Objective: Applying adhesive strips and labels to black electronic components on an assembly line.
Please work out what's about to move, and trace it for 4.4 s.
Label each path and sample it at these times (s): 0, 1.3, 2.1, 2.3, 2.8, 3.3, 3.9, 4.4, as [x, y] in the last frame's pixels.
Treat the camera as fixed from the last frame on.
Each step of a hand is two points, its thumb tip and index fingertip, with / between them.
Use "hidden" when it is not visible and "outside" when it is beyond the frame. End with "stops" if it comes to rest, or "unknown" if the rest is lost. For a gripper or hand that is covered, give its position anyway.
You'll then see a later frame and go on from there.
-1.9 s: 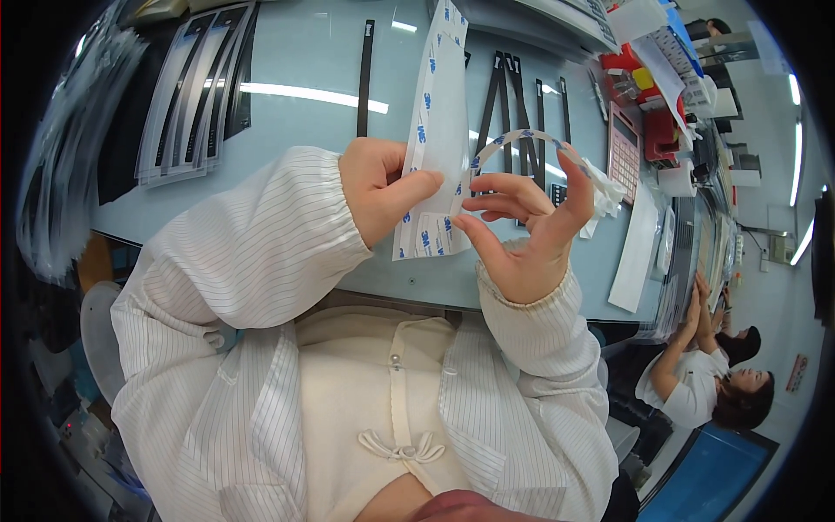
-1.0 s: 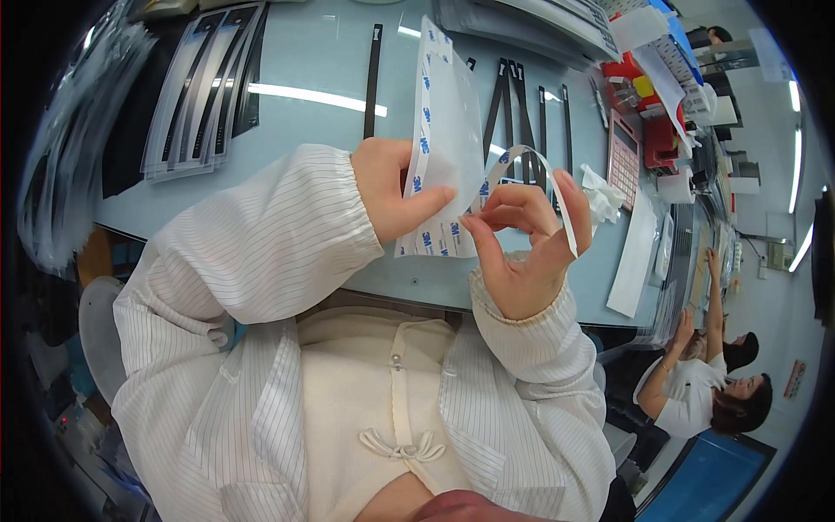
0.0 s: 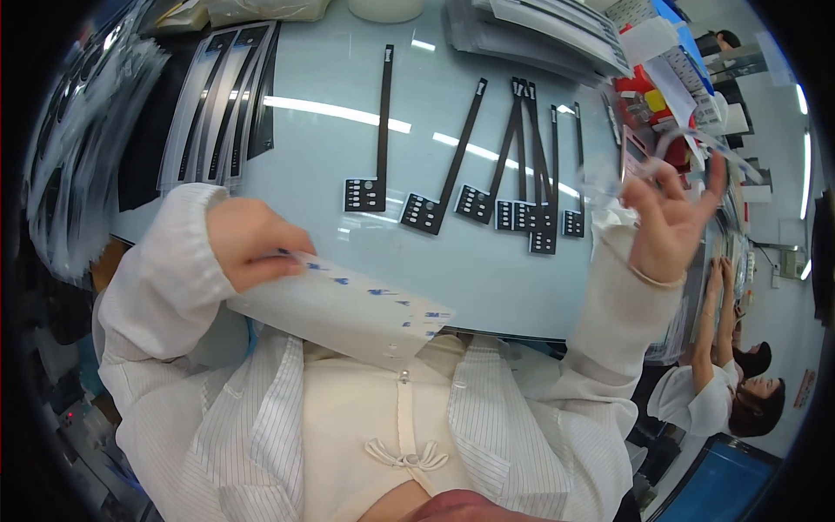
white 3M adhesive strip with square end: [648, 167] [475, 172] [473, 173] [473, 174] [472, 174] [471, 174] stops
white 3M adhesive strip with square end: [365, 287] [440, 322] stops
translucent backing sheet: [350, 313] [408, 297] stops
left hand: [292, 272]/[304, 261] [352, 289]/[349, 276] [343, 290]/[338, 276] [344, 288]/[337, 275] [342, 289]/[337, 276] [341, 289]/[338, 275] [351, 283]/[336, 279] [350, 286]/[340, 279]
right hand: [631, 185]/[703, 152] [467, 216]/[532, 125] stops

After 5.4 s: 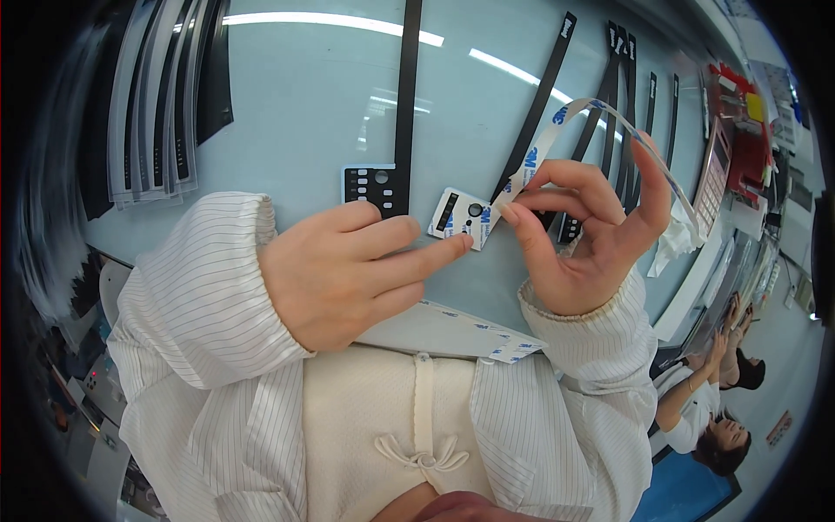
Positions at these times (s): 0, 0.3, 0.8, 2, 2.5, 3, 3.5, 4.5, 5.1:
white 3M adhesive strip with square end: [532, 157] [538, 159] [542, 166] [549, 130] [558, 98] [555, 96] [550, 101] [539, 116] [537, 136]
left hand: [381, 289]/[385, 275] [383, 289]/[388, 277] [397, 292]/[394, 275] [401, 290]/[399, 273] [393, 295]/[399, 268] [393, 300]/[391, 275] [399, 299]/[393, 279] [405, 287]/[423, 254] [407, 275]/[421, 252]
right hand: [522, 202]/[635, 124] [540, 196]/[631, 125] [551, 190]/[610, 115] [561, 85]/[581, 65] [554, 82]/[575, 66] [550, 81]/[571, 65] [553, 80]/[573, 66] [535, 102]/[551, 40] [512, 165]/[546, 79]

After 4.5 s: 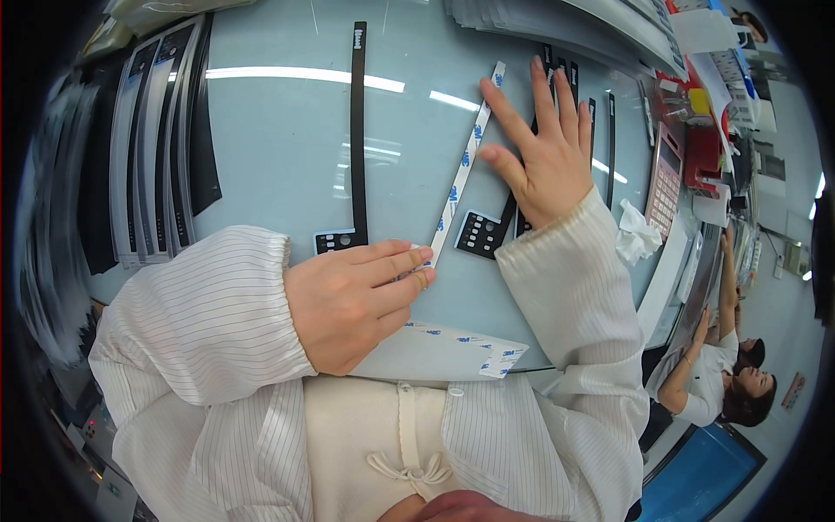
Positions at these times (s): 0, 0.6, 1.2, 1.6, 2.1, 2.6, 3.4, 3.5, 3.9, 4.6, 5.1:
white 3M adhesive strip with square end: [459, 179] [458, 188] [465, 195] stops
white 3M adhesive strip with square end: [446, 334] [446, 334] [446, 334] [446, 334] [451, 308] [509, 200] [478, 365] [471, 366] [475, 379] [484, 406] [465, 515]
translucent backing sheet: [412, 355] [412, 355] [412, 355] [413, 360] [436, 339] [408, 238] [435, 397] [430, 396] [439, 423] [433, 401] [378, 261]
left hand: [380, 324]/[392, 296] [381, 315]/[391, 294] [379, 326]/[374, 311] [380, 313]/[373, 314] [387, 303]/[368, 293] [290, 305]/[224, 62] [437, 271]/[481, 259] [428, 273]/[484, 261] [445, 326]/[499, 322] [425, 335]/[441, 351] outside
right hand: [476, 150]/[486, 89] [460, 210]/[483, 128] [428, 340]/[437, 278] [464, 360]/[463, 302] [514, 334]/[561, 244] [499, 284]/[501, 260] [542, 291]/[517, 263] [536, 291]/[508, 273] [499, 275]/[477, 308] [488, 242]/[465, 265] [469, 148]/[473, 145]

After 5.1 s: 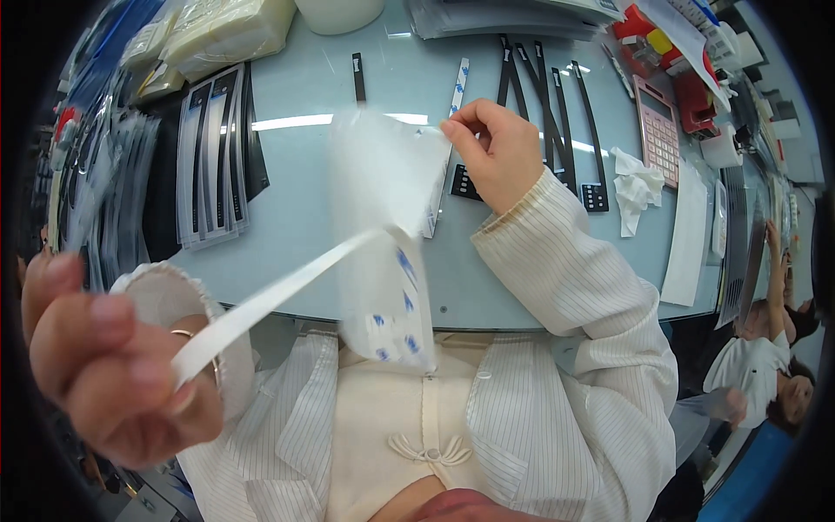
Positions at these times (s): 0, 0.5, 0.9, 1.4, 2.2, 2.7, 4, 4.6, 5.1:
white 3M adhesive strip with square end: [352, 245] [361, 255] [368, 263] [409, 247] [412, 256] [380, 294] [473, 209] [515, 116] [410, 120]
translucent backing sheet: [381, 209] [350, 211] [345, 271] [345, 271] [372, 207] [374, 205] [375, 203] [271, 218] [294, 194]
right hand: [449, 127]/[456, 126] [442, 106]/[448, 102] [430, 239]/[433, 195] [432, 224]/[434, 203] [437, 245]/[432, 234] [414, 287]/[411, 278] [448, 265]/[483, 203] [498, 168]/[543, 88] [410, 171]/[428, 91]

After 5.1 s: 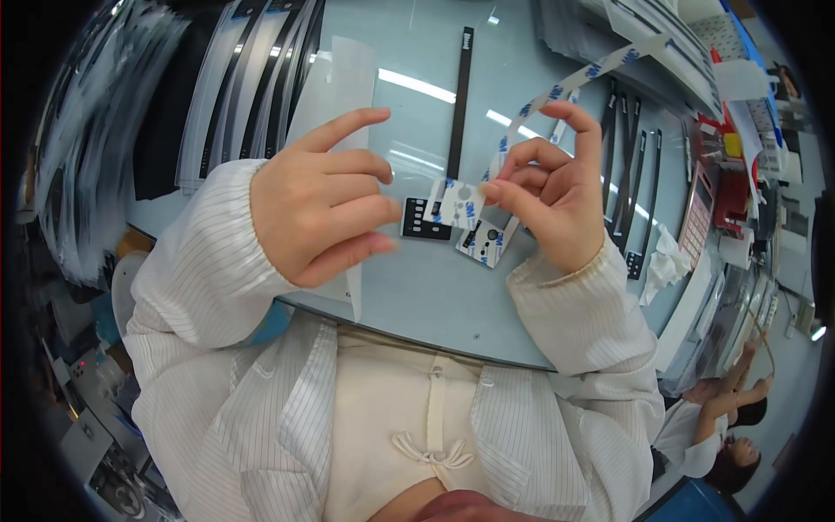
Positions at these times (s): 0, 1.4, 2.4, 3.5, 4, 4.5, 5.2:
white 3M adhesive strip with square end: [511, 130] [480, 148] [476, 151] [473, 152] stops
left hand: [372, 235]/[370, 221] [369, 265]/[374, 258] [368, 267]/[375, 259] [370, 267]/[377, 260] [376, 262]/[380, 258] stops
right hand: [496, 189]/[541, 108] [467, 210]/[504, 116] [468, 211]/[502, 119] [469, 207]/[500, 117] [467, 208]/[502, 119] [466, 208]/[499, 123] [455, 221]/[495, 125]

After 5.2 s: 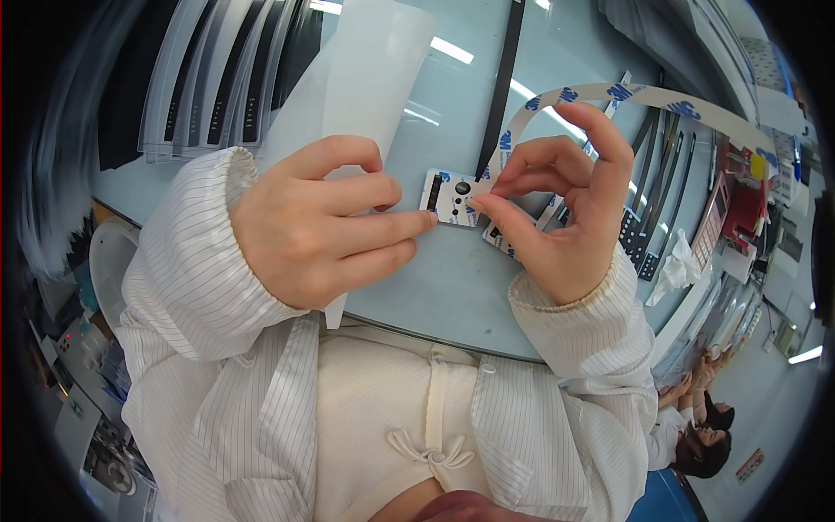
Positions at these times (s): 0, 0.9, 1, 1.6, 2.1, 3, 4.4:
white 3M adhesive strip with square end: [514, 127] [499, 129] [498, 129] [495, 131] [485, 139] [477, 141] [473, 136]
left hand: [385, 242]/[392, 236] [388, 258]/[424, 238] [389, 259]/[424, 238] [393, 267]/[433, 237] [389, 274]/[424, 247] [395, 275]/[428, 247] [398, 274]/[428, 245]
right hand: [482, 203]/[554, 103] [490, 178]/[541, 103] [491, 177]/[542, 102] [502, 157]/[537, 103] [486, 159]/[524, 118] [487, 148]/[513, 119] [502, 82]/[509, 73]

